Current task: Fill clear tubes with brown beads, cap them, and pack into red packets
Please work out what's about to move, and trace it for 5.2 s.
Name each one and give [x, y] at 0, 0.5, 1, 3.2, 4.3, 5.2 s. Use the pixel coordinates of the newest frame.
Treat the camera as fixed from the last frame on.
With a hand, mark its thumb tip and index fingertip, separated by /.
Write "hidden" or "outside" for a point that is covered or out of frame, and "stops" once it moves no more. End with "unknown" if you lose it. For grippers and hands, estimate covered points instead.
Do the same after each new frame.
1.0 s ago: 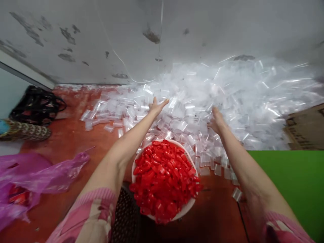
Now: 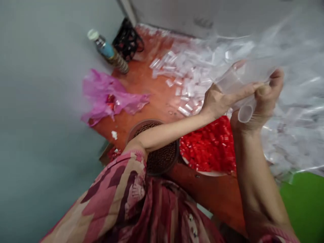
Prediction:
bunch of clear tubes: [246, 84] [149, 133] [147, 142] [143, 148] stops
clear plastic tube: hidden hidden hidden hidden [133, 164] [142, 165]
right hand: [254, 91]/[267, 73] [149, 139]/[158, 126] [146, 153]/[157, 138] unknown

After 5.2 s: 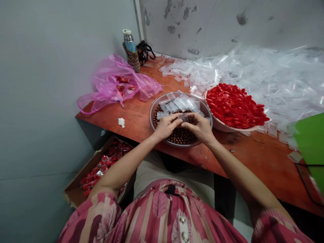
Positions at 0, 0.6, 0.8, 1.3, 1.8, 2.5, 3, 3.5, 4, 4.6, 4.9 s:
clear plastic tube: [184, 118] [181, 119] [179, 118] [182, 121] [180, 119] [187, 121] [190, 124] [188, 125] [184, 127] [183, 124] [182, 122]
red plastic cap: hidden hidden hidden hidden hidden hidden [194, 113] [192, 121] [188, 122] [187, 120] [187, 118]
left hand: [182, 120]/[184, 115] [182, 121]/[183, 115] [181, 122]/[182, 114] [181, 127]/[184, 118] [182, 124]/[182, 117] [188, 122]/[187, 117] [190, 126]/[192, 121] [188, 127]/[191, 121] [188, 130]/[190, 126] [189, 133]/[192, 132] [184, 123]/[187, 118]
right hand: [182, 124]/[184, 117] [187, 121]/[184, 117] [188, 126]/[184, 123] [190, 116]/[185, 113] [190, 118]/[185, 113] [233, 111]/[234, 108] [203, 119]/[201, 113] [196, 128]/[195, 119] [191, 131]/[190, 126] [192, 129]/[176, 121] [188, 130]/[187, 111]

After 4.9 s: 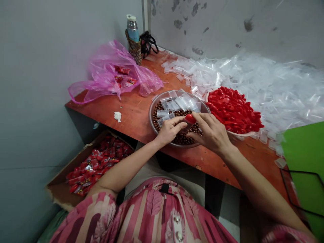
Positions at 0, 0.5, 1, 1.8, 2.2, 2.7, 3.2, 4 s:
clear plastic tube: [184, 122] [183, 121] [184, 120] [144, 104] stops
red plastic cap: [190, 119] [186, 117] [185, 112] [145, 99] stops
clear plastic tube: hidden hidden hidden hidden [180, 113] [225, 106] hidden hidden
clear plastic tube: hidden hidden hidden hidden hidden [186, 116] [167, 105] [182, 116]
left hand: [187, 123]/[190, 118] [184, 121]/[187, 116] [185, 117]/[187, 115] [143, 101]/[143, 98] [177, 124]/[177, 110] [186, 118]/[186, 117] [171, 106]/[172, 98] [181, 120]/[184, 110]
right hand: [190, 131]/[192, 111] [181, 128]/[188, 111] [181, 126]/[189, 105] [173, 123]/[171, 110] [179, 117]/[180, 114] [219, 107]/[217, 108] [188, 122]/[186, 124] [185, 121]/[186, 116]

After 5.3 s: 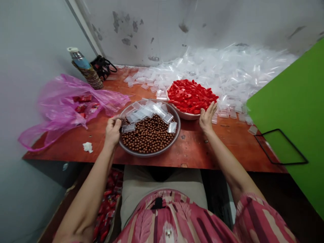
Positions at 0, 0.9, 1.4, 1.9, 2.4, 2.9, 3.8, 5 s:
gray bowl of brown beads: [148, 129] [155, 132] stops
white bowl of red caps: [191, 98] [186, 94] stops
clear plastic tube: hidden [139, 134] [148, 131] stops
left hand: [120, 118]/[119, 119] [138, 129]/[139, 125] [152, 137]/[151, 126] [152, 138]/[153, 129] [152, 136]/[153, 127] stops
right hand: [201, 109]/[212, 100] [163, 138]/[159, 138] [162, 135]/[159, 136] [156, 126]/[153, 121] [167, 123]/[165, 118] [163, 137]/[159, 135] [163, 123]/[160, 120] [176, 116]/[173, 115]

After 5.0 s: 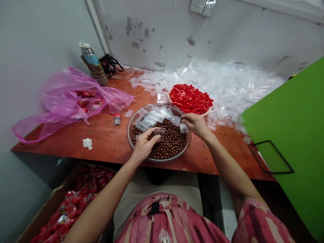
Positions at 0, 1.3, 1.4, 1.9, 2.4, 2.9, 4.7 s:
clear plastic tube: [158, 133] [160, 138] [159, 139] [155, 133] [151, 136] [150, 134] [108, 132]
red plastic cap: hidden [163, 136] [163, 136] [157, 130] [154, 134] [157, 132] [115, 129]
left hand: [160, 135]/[161, 129] [160, 140]/[164, 134] [159, 140]/[163, 134] [157, 136]/[159, 129] [154, 136]/[156, 131] [152, 133]/[154, 129] [123, 126]/[124, 118]
right hand: [182, 120]/[179, 119] [165, 138]/[163, 134] [165, 141]/[163, 137] [159, 136]/[158, 129] [156, 136]/[153, 131] [163, 130]/[164, 127] [165, 131]/[164, 133]

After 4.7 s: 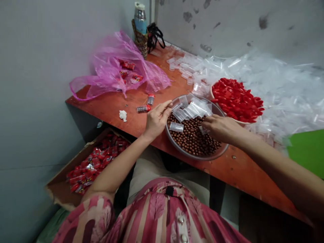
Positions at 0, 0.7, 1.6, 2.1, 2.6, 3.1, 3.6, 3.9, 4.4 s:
clear plastic tube: [205, 129] [208, 128] [203, 124] [198, 122] [202, 123] [208, 127] [204, 134] [203, 135] [201, 125]
red plastic cap: hidden hidden hidden hidden [234, 113] [235, 121] [213, 133] [210, 136] [211, 123]
left hand: [170, 109]/[172, 101] [201, 127]/[205, 116] [203, 130]/[207, 119] [200, 123]/[197, 115] [206, 128]/[202, 118] [207, 131]/[208, 122] [206, 136]/[211, 130] [205, 139]/[212, 134] [204, 127]/[204, 118]
right hand: [205, 128]/[201, 129] [209, 136]/[203, 121] [226, 136]/[221, 129] [227, 125]/[222, 123] [235, 115]/[232, 111] [233, 123]/[233, 115] [212, 140]/[216, 136] [209, 140]/[213, 140] [227, 132]/[222, 122]

